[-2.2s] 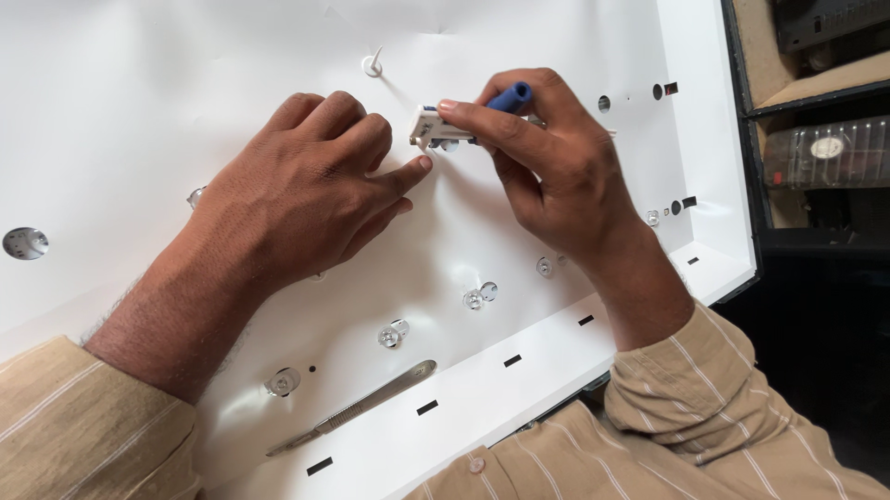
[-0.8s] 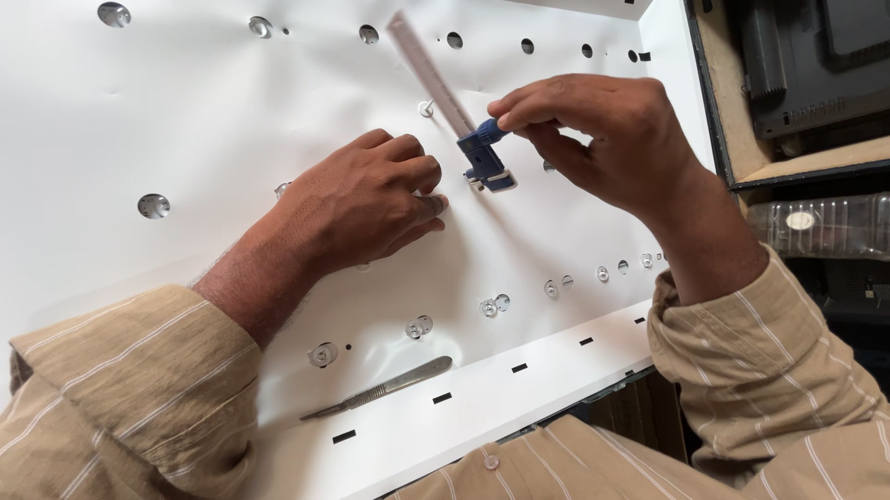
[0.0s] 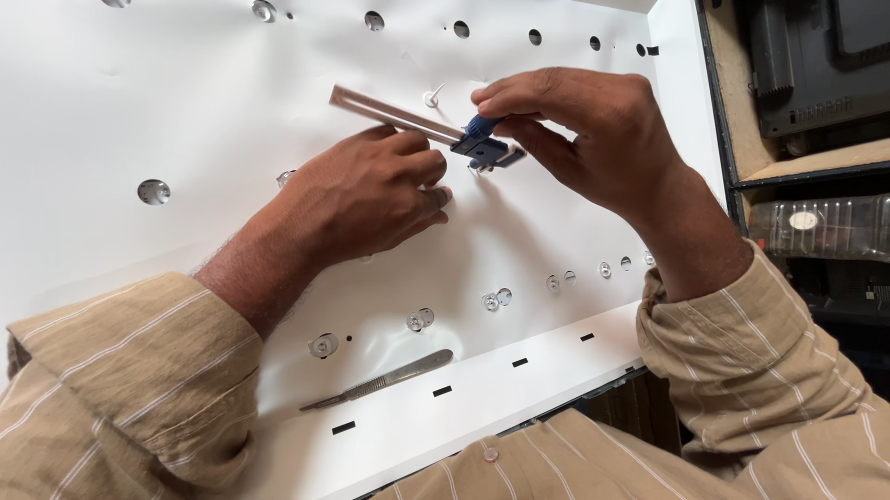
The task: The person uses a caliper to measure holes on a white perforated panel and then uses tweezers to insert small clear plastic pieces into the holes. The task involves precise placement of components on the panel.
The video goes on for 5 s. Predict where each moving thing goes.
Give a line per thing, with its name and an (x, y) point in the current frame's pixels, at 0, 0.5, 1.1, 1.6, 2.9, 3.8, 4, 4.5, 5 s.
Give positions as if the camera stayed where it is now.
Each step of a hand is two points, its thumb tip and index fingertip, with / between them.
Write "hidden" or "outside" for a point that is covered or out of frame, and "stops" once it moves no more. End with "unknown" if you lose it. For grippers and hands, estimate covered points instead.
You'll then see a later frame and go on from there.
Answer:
blue and white compass circle cutter: (459, 137) (462, 133) (461, 116) (464, 102) (495, 127) (459, 94) (473, 91) (643, 160) (616, 189)
left hand: (441, 212)/(423, 197) (471, 249)/(462, 227) (494, 251)/(484, 176) (492, 248)/(481, 175) (464, 222)/(472, 181) (506, 256)/(476, 180) (509, 257)/(478, 182) (464, 160)/(472, 145) (461, 175)/(474, 148)
right hand: (491, 122)/(488, 103) (505, 116)/(501, 106) (504, 109)/(497, 102) (490, 116)/(497, 104) (484, 105)/(541, 94) (461, 83)/(541, 102) (487, 70)/(559, 88) (703, 152)/(725, 144) (681, 135)/(668, 145)

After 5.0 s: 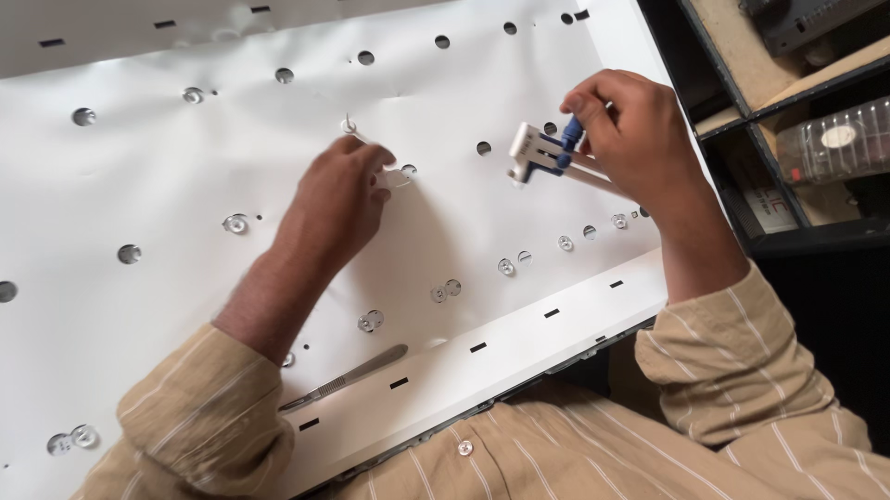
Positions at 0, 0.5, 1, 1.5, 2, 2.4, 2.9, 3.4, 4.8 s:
metal scalpel: (345, 379) (345, 379) (345, 379) (423, 190) (435, 163) (450, 163) (446, 177) (434, 206) (400, 221)
left hand: (383, 194)/(389, 167) (363, 172)/(387, 175) (391, 184)/(385, 186) (384, 176)/(381, 177) (396, 165)/(395, 165) (406, 164)/(402, 162) (408, 164)/(406, 161) (408, 163)/(407, 160) (406, 134)/(396, 132)
right hand: (572, 97)/(570, 108) (450, 270)/(440, 261) (387, 408)/(388, 388) (456, 219)/(441, 179) (450, 208)/(435, 180) (455, 209)/(439, 181) (444, 215)/(434, 183) (431, 225)/(427, 191) (405, 219)/(392, 200)

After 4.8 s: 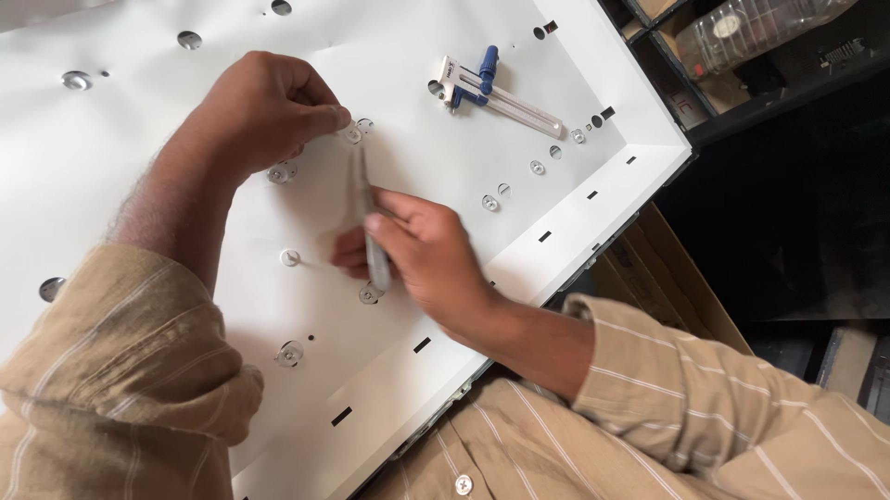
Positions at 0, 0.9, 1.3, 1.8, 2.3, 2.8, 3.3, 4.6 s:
blue and white compass circle cutter: (489, 93) (489, 93) (489, 93) (489, 93) (530, 77) (450, 76) (440, 88) (437, 101)
metal scalpel: (370, 219) (632, 155) (660, 209) (474, 277) stops
left hand: (347, 123)/(334, 123) (297, 455)/(291, 417) (395, 230)/(345, 173) (374, 205)/(363, 184) (446, 201)/(415, 129) (429, 203)/(414, 170) (428, 202)/(401, 160) (414, 194)/(408, 171)
right hand: (371, 215)/(349, 198) (625, 175)/(609, 158) (636, 212)/(620, 201) (519, 159)/(499, 136) (513, 104)/(522, 73) (455, 87)/(433, 57) (445, 102)/(417, 63) (442, 105)/(419, 85)

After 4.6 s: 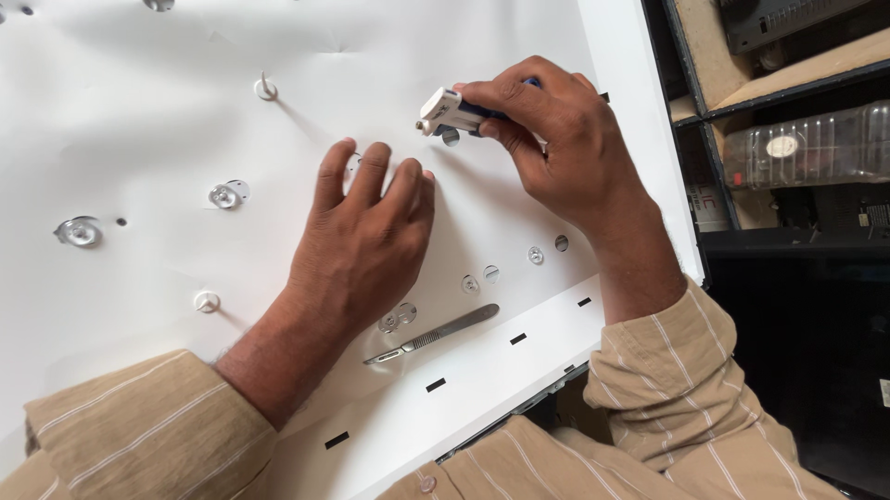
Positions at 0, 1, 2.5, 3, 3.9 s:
blue and white compass circle cutter: (476, 114) (452, 125) (469, 143) (471, 143) (473, 113)
left hand: (412, 206)/(414, 178) (409, 198)/(407, 178) (410, 202)/(407, 174) (415, 213)/(419, 170) (443, 229)/(449, 157)
right hand: (479, 120)/(462, 91) (454, 128)/(432, 107) (466, 110)/(509, 91) (457, 116)/(499, 89) (498, 87)/(515, 67)

